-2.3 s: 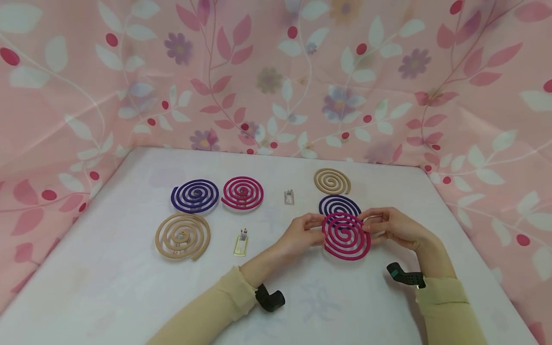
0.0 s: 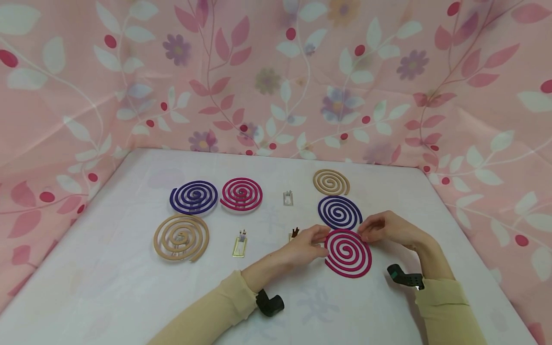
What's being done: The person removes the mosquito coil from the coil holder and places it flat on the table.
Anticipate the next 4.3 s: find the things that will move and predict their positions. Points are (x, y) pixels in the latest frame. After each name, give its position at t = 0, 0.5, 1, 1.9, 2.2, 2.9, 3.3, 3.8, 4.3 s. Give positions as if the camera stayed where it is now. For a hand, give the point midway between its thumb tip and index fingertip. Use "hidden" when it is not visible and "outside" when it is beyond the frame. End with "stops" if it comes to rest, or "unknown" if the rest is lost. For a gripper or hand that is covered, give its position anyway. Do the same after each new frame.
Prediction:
left hand: (330, 242) (331, 243) (331, 242) (265, 181) (226, 170) (212, 170) (217, 172) (221, 177) (223, 183)
right hand: (361, 236) (360, 232) (360, 229) (348, 194) (319, 173) (271, 171) (262, 176) (254, 187) (257, 194)

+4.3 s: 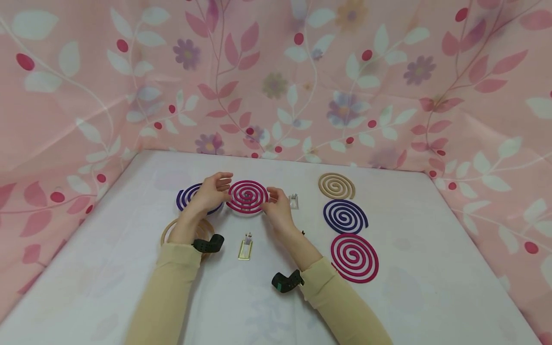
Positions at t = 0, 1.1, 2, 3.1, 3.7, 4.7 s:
magenta mosquito coil: (248, 196) (248, 195) (259, 178) (281, 174) (321, 187) (372, 188)
left hand: (230, 186) (232, 186) (240, 173) (259, 172) (301, 184) (356, 186)
right hand: (263, 197) (262, 197) (275, 179) (301, 169) (342, 180) (394, 184)

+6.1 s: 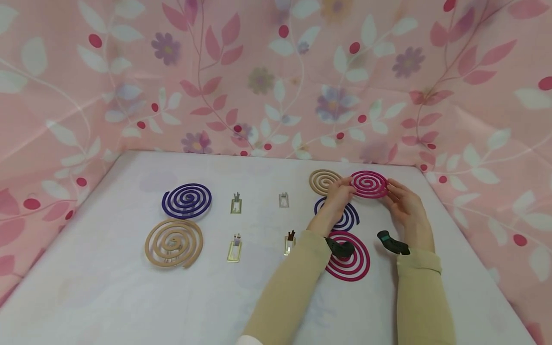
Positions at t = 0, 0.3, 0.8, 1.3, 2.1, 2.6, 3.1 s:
left hand: (354, 184) (356, 186) (355, 188) (357, 191) (354, 188) (325, 195) (278, 181)
right hand: (390, 180) (389, 184) (386, 185) (383, 186) (386, 174) (362, 150) (338, 158)

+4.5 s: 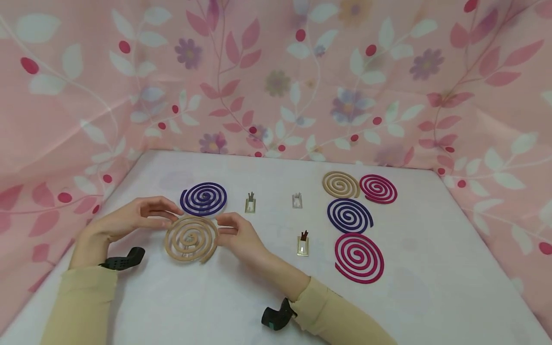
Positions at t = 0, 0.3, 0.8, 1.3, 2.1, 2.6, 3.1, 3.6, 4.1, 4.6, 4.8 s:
tan mosquito coil: (191, 240) (191, 240) (191, 240) (191, 240) (189, 240) (191, 234) (198, 224) (209, 212) (215, 209) (260, 203) (281, 201)
left hand: (169, 219) (173, 223) (173, 226) (172, 228) (169, 233) (171, 227) (177, 217) (187, 206) (195, 204) (236, 200) (257, 197)
right hand: (211, 232) (212, 236) (209, 238) (209, 240) (210, 241) (212, 233) (219, 223) (231, 212) (237, 208) (281, 199) (303, 196)

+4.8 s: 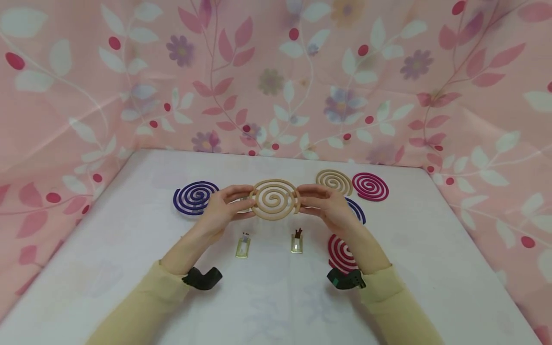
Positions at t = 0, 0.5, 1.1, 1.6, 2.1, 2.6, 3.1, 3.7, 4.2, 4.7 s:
tan mosquito coil: (275, 199) (327, 193) (362, 191) (376, 194) (378, 198) (381, 204) (384, 212) (386, 219) stops
left hand: (251, 195) (304, 188) (340, 185) (358, 191) (358, 197) (363, 205) (366, 214) (371, 220) (376, 225) (377, 225)
right hand: (297, 194) (346, 189) (382, 185) (400, 190) (401, 195) (404, 198) (403, 205) (407, 210) stops

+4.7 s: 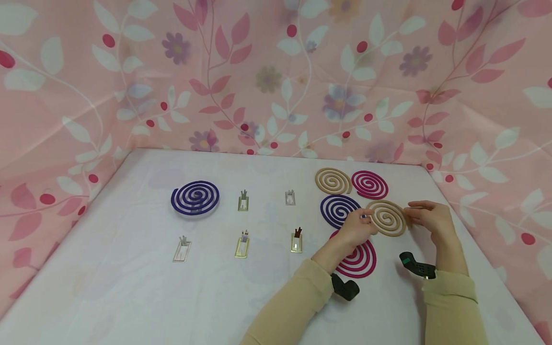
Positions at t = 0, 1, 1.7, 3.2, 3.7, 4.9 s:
left hand: (377, 223) (377, 223) (379, 220) (158, 197) (165, 200) (169, 200)
right hand: (407, 207) (406, 207) (408, 198) (232, 179) (216, 196) (213, 198)

